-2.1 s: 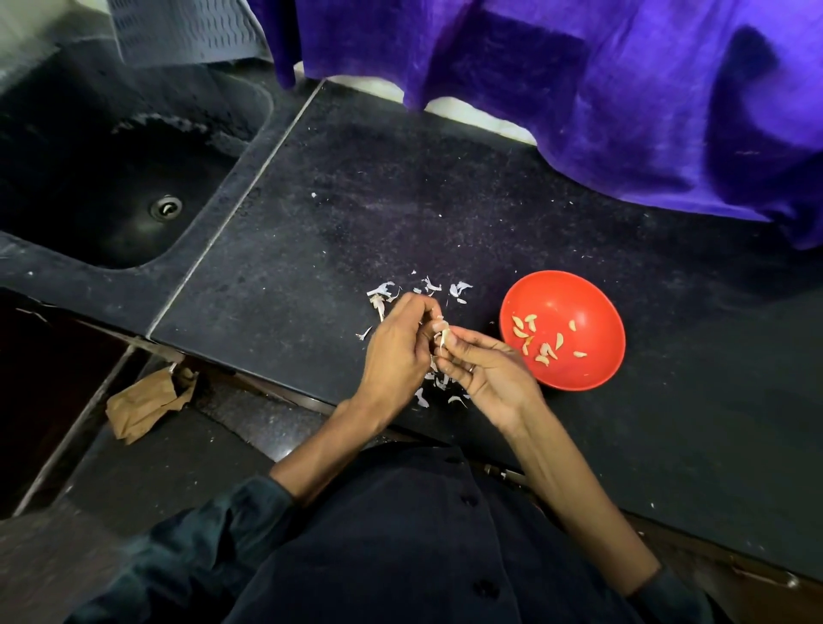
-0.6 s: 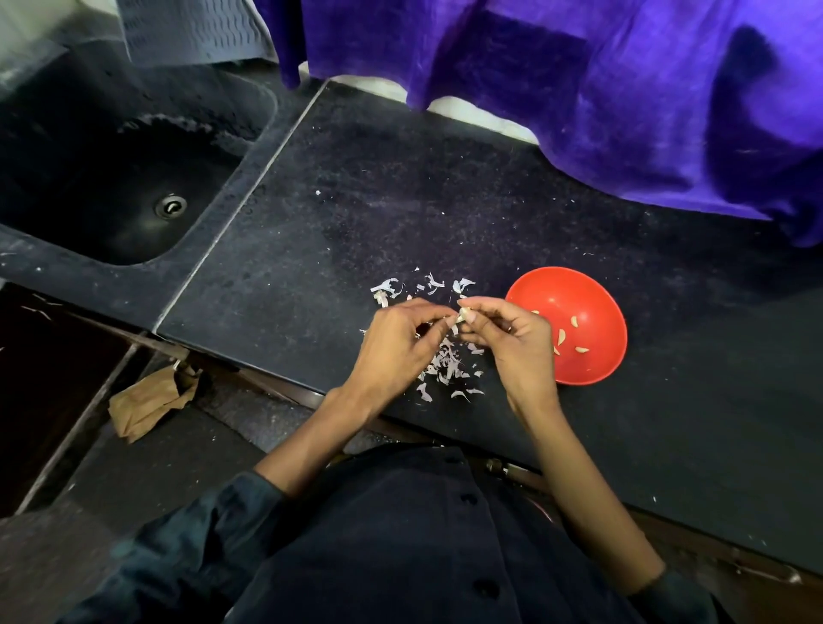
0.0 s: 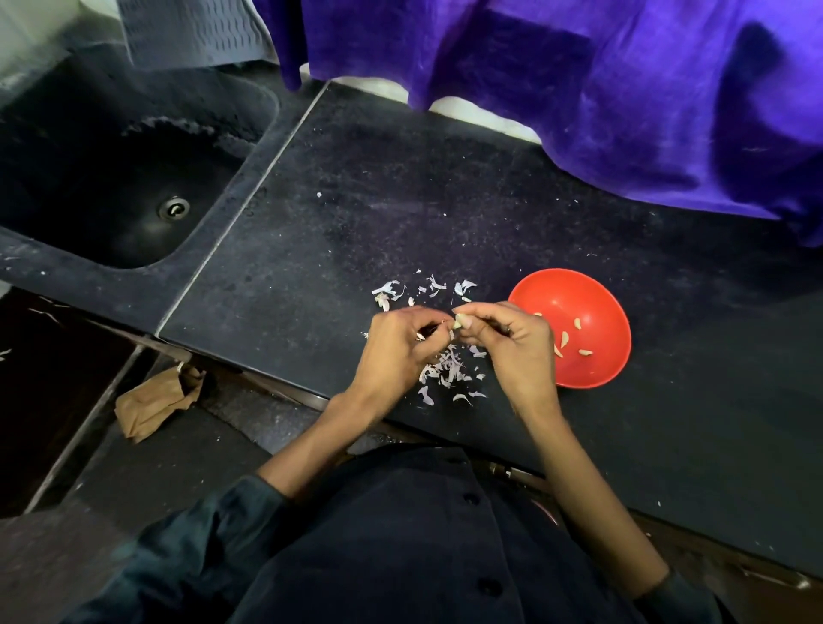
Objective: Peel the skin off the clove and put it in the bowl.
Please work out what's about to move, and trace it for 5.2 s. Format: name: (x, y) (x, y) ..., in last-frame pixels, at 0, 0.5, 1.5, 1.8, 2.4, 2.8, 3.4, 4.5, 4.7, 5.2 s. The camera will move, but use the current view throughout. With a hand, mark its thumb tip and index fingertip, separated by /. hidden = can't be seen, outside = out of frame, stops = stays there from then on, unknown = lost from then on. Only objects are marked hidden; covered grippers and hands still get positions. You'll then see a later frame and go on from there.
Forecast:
small garlic clove: (459, 320) (455, 317) (471, 313) (469, 314) (458, 324) (459, 313) (490, 299) (467, 317) (467, 312) (464, 307)
left hand: (446, 322)/(455, 324) (441, 321)/(453, 323) (447, 315)/(435, 314) (435, 309)/(448, 291) (454, 318)/(449, 316) (450, 304)/(453, 306) (457, 309)/(459, 307) (465, 301)/(464, 303) (463, 295)/(465, 301) (459, 295)/(464, 300)
right hand: (462, 318)/(459, 307) (462, 319)/(454, 305) (469, 321)/(470, 298) (470, 326)/(472, 304) (467, 326)/(460, 316) (469, 319)/(461, 309) (487, 312)/(485, 298) (472, 323)/(464, 311) (473, 317)/(464, 306) (475, 307)/(463, 298)

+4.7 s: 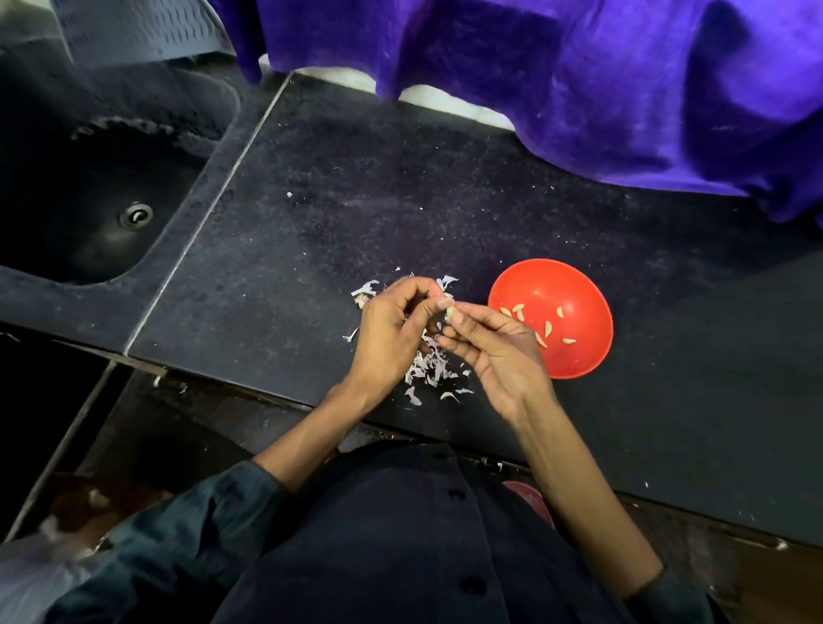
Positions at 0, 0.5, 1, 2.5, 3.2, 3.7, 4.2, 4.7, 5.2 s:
small garlic clove: (449, 313) (445, 308) (449, 311) (485, 312) hidden hidden hidden hidden hidden
left hand: (444, 295)/(446, 302) (439, 295)/(444, 301) (440, 296)/(442, 302) (430, 327)/(433, 322) (454, 329)/(467, 310) (383, 328)/(392, 316) (363, 327)/(376, 312) (373, 328)/(384, 317) (379, 331)/(393, 317)
right hand: (455, 318)/(445, 306) (456, 307)/(444, 298) (449, 311)/(444, 298) (486, 314)/(484, 298) (555, 320)/(552, 310) (455, 341)/(447, 327) (395, 330)/(396, 309) (436, 310)/(423, 299) (430, 336)/(436, 321)

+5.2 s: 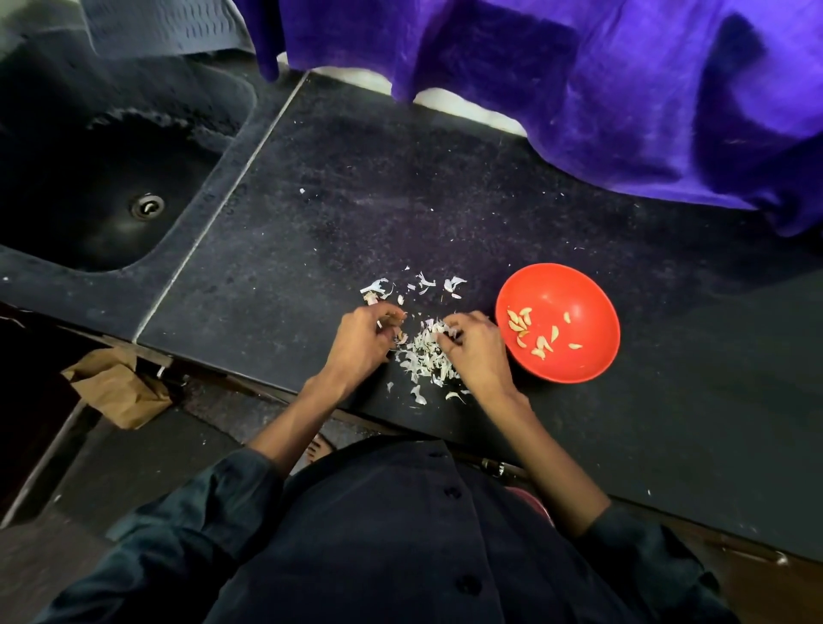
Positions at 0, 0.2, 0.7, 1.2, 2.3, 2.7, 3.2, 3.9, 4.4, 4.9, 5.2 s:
small garlic clove: hidden (437, 329) (439, 317) (440, 323) (442, 313) (441, 309) (442, 313) (441, 314) (441, 313) stops
left hand: (387, 328)/(401, 316) (391, 333)/(405, 319) (414, 327)/(421, 318) (439, 324)/(441, 317) (436, 311)/(435, 307) (435, 305)/(436, 306) (436, 307)/(436, 307) (433, 305)/(435, 305) (434, 305)/(438, 309) (431, 301)/(425, 297) (436, 310)/(446, 301)
right hand: (438, 336)/(443, 321) (439, 334)/(439, 325) (450, 325)/(441, 309) (440, 333)/(448, 295) (449, 318)/(444, 316) (445, 318)/(442, 316) (444, 322)/(440, 318) (443, 320)/(437, 316) (443, 322)/(441, 315) (450, 315)/(447, 308) (455, 316)/(449, 310)

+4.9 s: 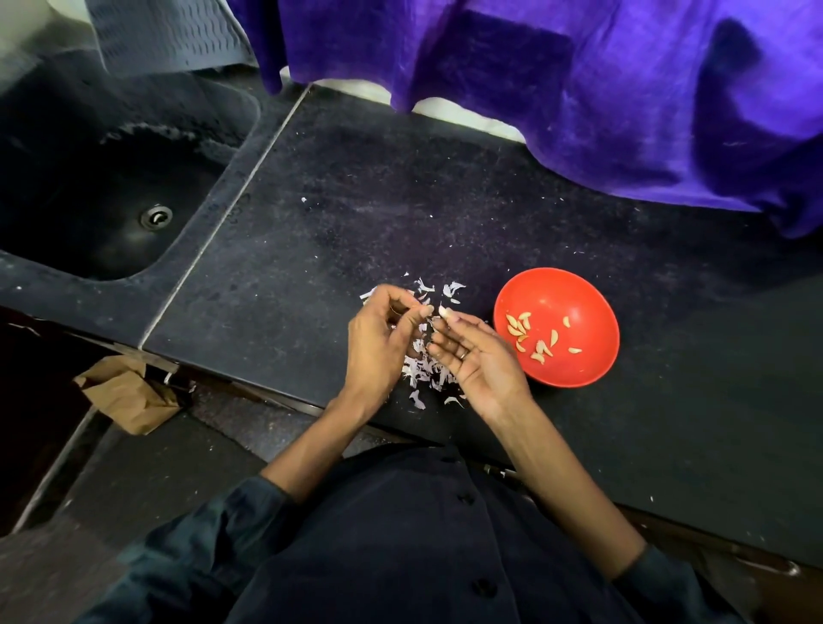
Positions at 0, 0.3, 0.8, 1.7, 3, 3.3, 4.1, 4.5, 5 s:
left hand: (426, 306)/(420, 302) (432, 314)/(441, 306) (436, 320)/(443, 312) (437, 326)/(443, 313) (431, 309)/(427, 321) (424, 312)/(430, 309) (444, 311)/(457, 302) (446, 310)/(453, 305) (444, 312)/(451, 307)
right hand: (446, 319)/(442, 313) (451, 320)/(445, 315) (452, 320)/(450, 309) (452, 320)/(451, 308) (458, 320)/(453, 310) (458, 320)/(455, 312) (462, 310)/(456, 296) stops

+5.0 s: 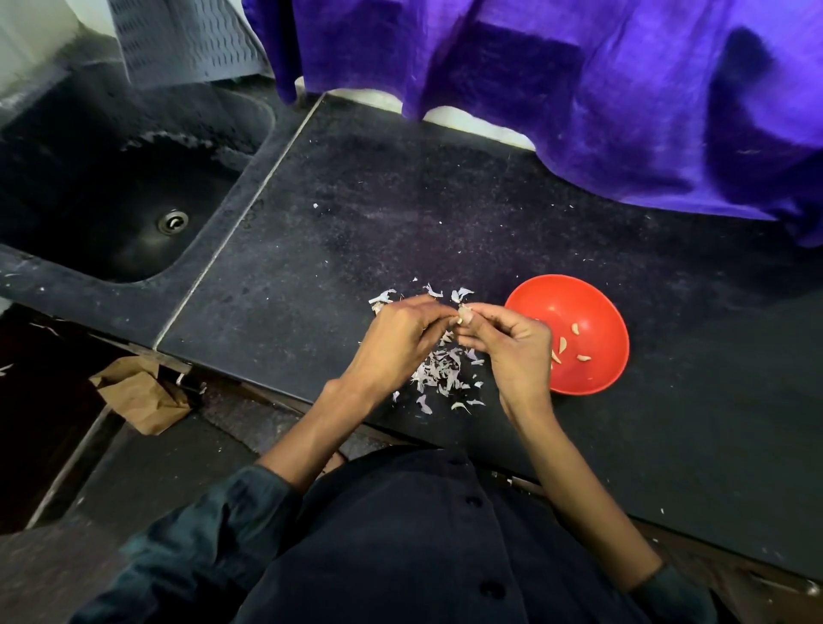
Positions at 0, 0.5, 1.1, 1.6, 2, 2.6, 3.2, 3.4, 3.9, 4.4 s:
small garlic clove: (463, 314) (459, 314) (462, 321) (455, 328) (457, 331) (450, 313) (455, 317) (468, 308) (466, 309) (467, 315)
left hand: (452, 317)/(459, 312) (445, 314)/(448, 311) (456, 322)/(455, 317) (456, 320)/(455, 320) (458, 316)/(453, 324) (443, 307)/(441, 316) (451, 297)/(451, 306) (439, 296)/(436, 297) (452, 313)/(462, 304) (459, 327)/(469, 302)
right hand: (464, 312)/(464, 302) (462, 315)/(458, 303) (461, 326)/(452, 323) (451, 335)/(439, 330) (452, 338)/(446, 334) (461, 318)/(454, 303) (465, 319)/(452, 312) (478, 313)/(467, 304) (474, 314)/(464, 305) (468, 321)/(471, 306)

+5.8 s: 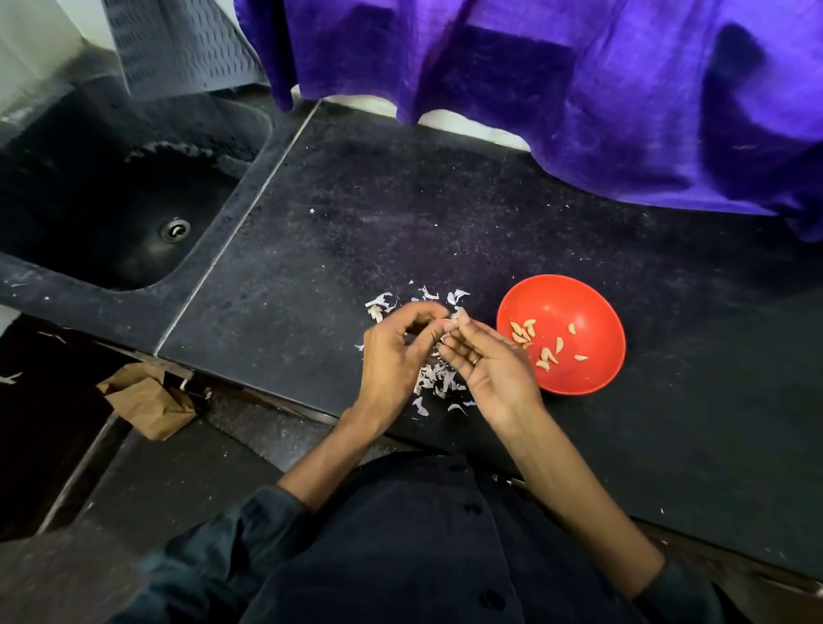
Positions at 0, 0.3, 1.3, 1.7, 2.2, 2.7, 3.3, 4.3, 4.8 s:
small garlic clove: (457, 319) (451, 324) (447, 343) (456, 339) (447, 334) (439, 332) (439, 343) (429, 319) (436, 331)
left hand: (451, 321)/(450, 302) (448, 326)/(418, 283) (438, 344)/(436, 339) (428, 351)/(428, 363) (445, 338)/(446, 332) (435, 336)/(441, 328) (439, 347)/(441, 341) (427, 328)/(430, 318) (432, 334)/(435, 326)
right hand: (458, 321)/(452, 319) (450, 328)/(444, 324) (437, 340)/(434, 340) (451, 332)/(448, 334) (454, 328)/(446, 320) (450, 330)/(441, 324) (445, 340)/(436, 327) (460, 328)/(458, 324) (445, 329)/(441, 302)

